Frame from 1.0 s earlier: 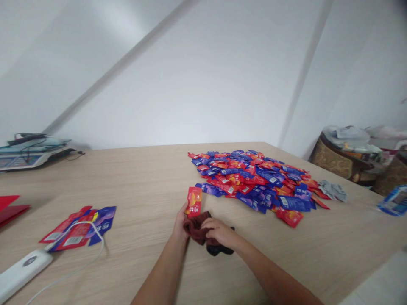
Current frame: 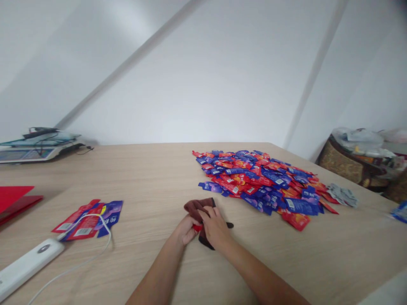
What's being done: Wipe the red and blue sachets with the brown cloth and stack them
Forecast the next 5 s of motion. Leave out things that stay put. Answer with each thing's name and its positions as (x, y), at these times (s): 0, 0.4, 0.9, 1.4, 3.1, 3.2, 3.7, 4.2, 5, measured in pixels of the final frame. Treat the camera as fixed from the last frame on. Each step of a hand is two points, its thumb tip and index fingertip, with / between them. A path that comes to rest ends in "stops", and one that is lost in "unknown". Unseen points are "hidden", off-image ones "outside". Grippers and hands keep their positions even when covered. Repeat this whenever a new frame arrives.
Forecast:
brown cloth: (202, 215) (222, 207) (211, 223) (212, 239) (212, 249) (223, 226) (210, 218) (201, 222) (215, 214)
red sachet: (198, 227) (209, 213) (202, 216) (206, 209) (203, 213) (197, 214) (198, 220) (200, 218) (203, 215)
left hand: (203, 224)/(206, 212) (202, 220)/(203, 213) (202, 208)/(202, 205) (204, 212)/(206, 209) (199, 211)/(200, 207) (197, 205)/(200, 203) (193, 203)/(205, 205) (199, 206)/(207, 208) (203, 207)/(205, 206)
right hand: (207, 219)/(199, 207) (225, 204)/(219, 198) (212, 219)/(209, 205) (215, 239)/(200, 234) (220, 249)/(207, 250) (227, 232)/(219, 220) (209, 225)/(202, 209) (203, 230)/(197, 210) (217, 210)/(214, 197)

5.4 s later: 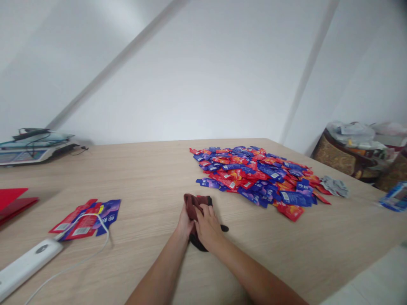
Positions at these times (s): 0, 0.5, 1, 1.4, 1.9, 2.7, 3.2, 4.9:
brown cloth: (198, 213) (218, 211) (218, 212) (217, 211) (224, 205) (224, 203) (210, 209) (205, 206)
red sachet: (195, 210) (190, 211) (129, 207) (100, 216) (107, 215) stops
blue sachet: (209, 183) (209, 183) (209, 183) (209, 183) (210, 181) (211, 190) hidden (202, 215)
left hand: (193, 200)/(201, 201) (192, 208)/(185, 198) (136, 217)/(138, 207) (128, 215)/(126, 208) (216, 194)/(217, 187) (214, 199)/(218, 196) (204, 204)/(204, 200) (197, 200)/(205, 198)
right hand: (197, 222)/(193, 207) (219, 212)/(217, 200) (219, 212)/(216, 201) (219, 211)/(215, 200) (226, 202)/(224, 194) (226, 200)/(226, 193) (210, 210)/(207, 201) (210, 207)/(200, 198)

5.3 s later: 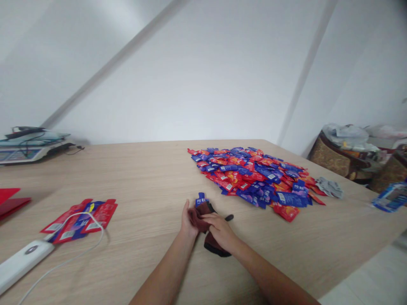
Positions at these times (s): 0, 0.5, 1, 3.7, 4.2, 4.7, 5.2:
brown cloth: (207, 225) (201, 209) (220, 214) (196, 214) (202, 206) (201, 242) (213, 213)
blue sachet: (202, 202) (197, 217) (199, 201) (193, 229) (195, 215) (193, 207) (193, 215)
right hand: (211, 230)/(199, 224) (207, 215)/(195, 203) (226, 217)/(218, 207) (201, 229)/(192, 210) (207, 209)/(198, 198) (208, 240)/(195, 243) (215, 217)/(208, 203)

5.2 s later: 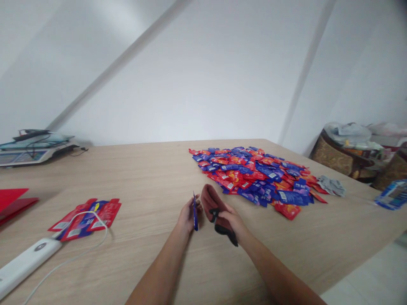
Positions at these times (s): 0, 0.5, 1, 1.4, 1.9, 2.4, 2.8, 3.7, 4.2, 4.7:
brown cloth: (215, 210) (191, 218) (211, 215) (211, 223) (224, 220) (224, 219) (224, 219) (223, 219) (226, 217) (227, 217)
blue sachet: (195, 213) (195, 214) (195, 215) (196, 216) (197, 207) (172, 202) (140, 206) (101, 212) (106, 215) (106, 215)
right hand: (217, 215)/(210, 200) (200, 228)/(185, 213) (217, 212)/(206, 205) (218, 231)/(202, 228) (234, 223)/(220, 218) (234, 224)/(221, 218) (235, 224)/(221, 218) (234, 224)/(221, 218) (235, 220)/(224, 216) (234, 219)/(223, 214)

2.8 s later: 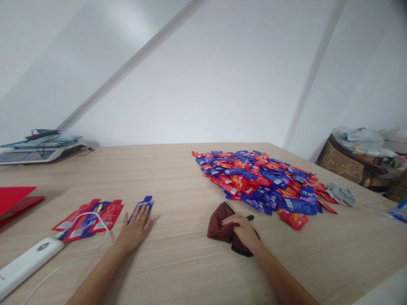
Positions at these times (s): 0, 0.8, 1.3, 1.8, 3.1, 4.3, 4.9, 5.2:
brown cloth: (226, 226) (226, 227) (228, 224) (230, 224) (216, 214) (208, 203) (207, 216) (218, 224)
blue sachet: (142, 209) (103, 214) (108, 217) stops
red sachet: (226, 187) (226, 187) (226, 187) (229, 186) (200, 210) (197, 211) (195, 202) (198, 210)
left hand: (150, 221)/(151, 208) (113, 231)/(118, 224) (208, 203)/(208, 194) (227, 192)/(233, 188) (202, 199)/(200, 198) (189, 194)/(198, 194) (195, 197)/(201, 197) (196, 198)/(199, 195)
right hand: (238, 232)/(223, 225) (238, 232)/(224, 225) (238, 227)/(227, 222) (238, 226)/(226, 220) (210, 216)/(202, 205) (206, 202)/(199, 189) (202, 233)/(192, 218) (214, 221)/(201, 221)

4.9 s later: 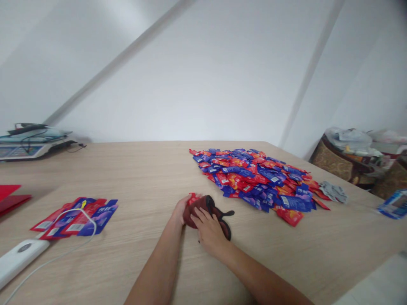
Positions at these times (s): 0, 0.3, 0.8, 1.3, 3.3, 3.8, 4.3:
brown cloth: (205, 214) (216, 222) (202, 206) (223, 224) (199, 202) (209, 237) (200, 203)
red sachet: (193, 201) (196, 209) (193, 218) (197, 207) (192, 223) (193, 214) (193, 223)
right hand: (200, 232)/(190, 217) (212, 220)/(199, 220) (198, 220)/(189, 205) (226, 224)/(216, 219) (196, 215)/(189, 198) (215, 237)/(205, 246) (198, 221)/(188, 205)

